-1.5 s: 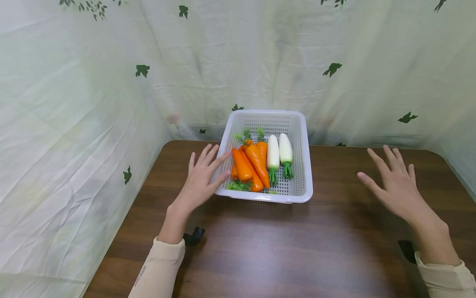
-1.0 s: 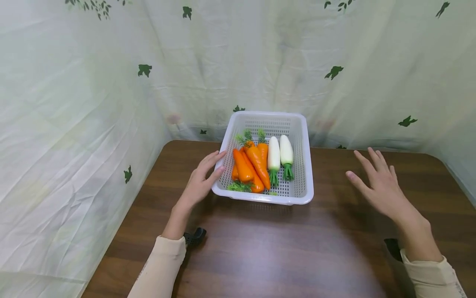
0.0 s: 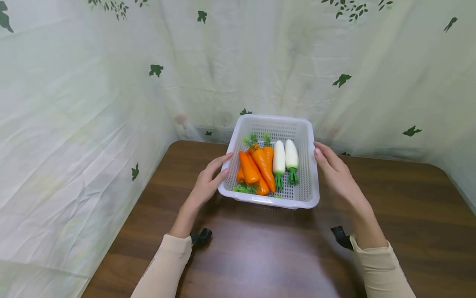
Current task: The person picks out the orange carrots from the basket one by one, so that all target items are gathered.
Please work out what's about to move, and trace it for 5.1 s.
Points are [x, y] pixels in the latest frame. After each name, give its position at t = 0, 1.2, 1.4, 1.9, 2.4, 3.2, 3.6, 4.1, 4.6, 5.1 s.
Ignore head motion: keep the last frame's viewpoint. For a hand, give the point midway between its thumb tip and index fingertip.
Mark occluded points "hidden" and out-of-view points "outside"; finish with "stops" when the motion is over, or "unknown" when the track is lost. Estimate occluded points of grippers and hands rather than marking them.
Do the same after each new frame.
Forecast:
orange toy carrot: [263, 167] [263, 167] [263, 167] [263, 167] [263, 167] [264, 166] [265, 156] [282, 161] [292, 172] [325, 168]
right hand: [308, 147] [270, 144] [268, 146] [260, 140] [254, 146] [252, 155] [252, 144] [272, 146] [285, 155] [318, 155]

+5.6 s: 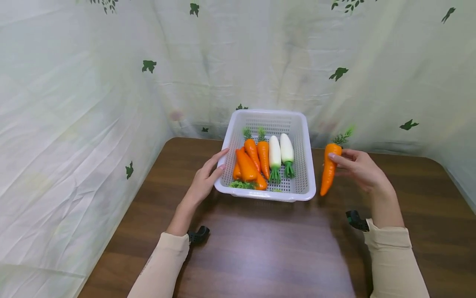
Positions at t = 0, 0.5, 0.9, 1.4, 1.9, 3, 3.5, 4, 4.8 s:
orange toy carrot: [329, 167] [322, 173] [322, 178] [323, 176] [324, 176] [321, 162] stops
right hand: [322, 155] [314, 163] [311, 167] [315, 165] [319, 166] [309, 136] [283, 125] [248, 132] [235, 162]

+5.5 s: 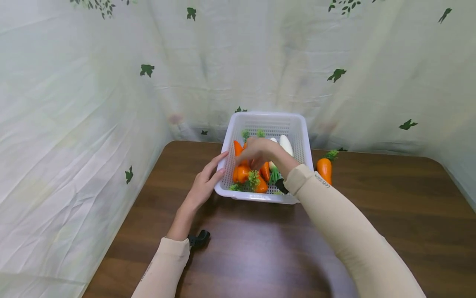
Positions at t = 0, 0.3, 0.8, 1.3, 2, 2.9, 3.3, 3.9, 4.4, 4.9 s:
orange toy carrot: [241, 164] [246, 146] [257, 147] [276, 161] [306, 164] [346, 173] [343, 181] [338, 185] stops
right hand: [233, 162] [239, 150] [247, 147] [268, 160] [298, 161] [339, 170] [336, 179] [333, 182] [338, 175] [330, 159]

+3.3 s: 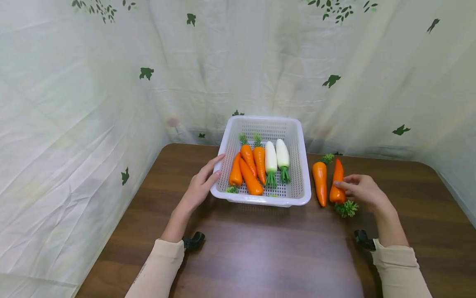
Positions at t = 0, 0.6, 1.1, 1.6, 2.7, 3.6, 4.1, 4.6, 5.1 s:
orange toy carrot: [260, 163] [260, 163] [260, 163] [260, 163] [260, 163] [260, 163] [260, 163] [237, 159] [234, 159]
right hand: [331, 182] [329, 185] [333, 177] [325, 162] [276, 133] [254, 144] [248, 147] [244, 148] [241, 153]

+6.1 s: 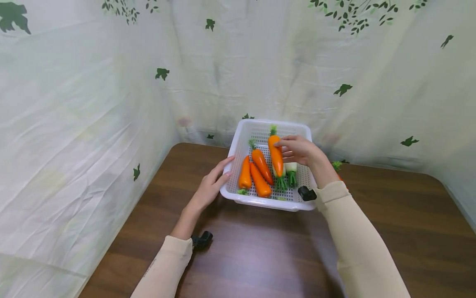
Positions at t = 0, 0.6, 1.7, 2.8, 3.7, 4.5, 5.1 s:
orange toy carrot: [276, 155] [307, 160] [353, 177] [361, 188] [354, 190] stops
right hand: [269, 143] [300, 143] [343, 162] [354, 176] [347, 181] [356, 168] [326, 153]

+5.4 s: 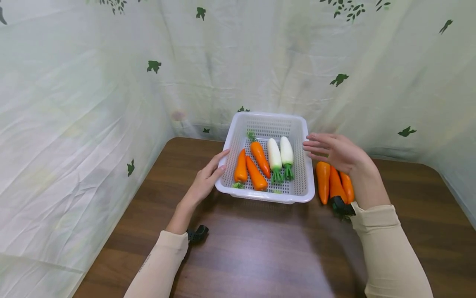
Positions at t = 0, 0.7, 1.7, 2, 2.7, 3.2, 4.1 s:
orange toy carrot: [256, 175] [256, 175] [256, 175] [250, 176] [247, 171] [253, 149] [289, 148]
right hand: [302, 137] [267, 127] [246, 163] [244, 165] [238, 174] [246, 152] [283, 148]

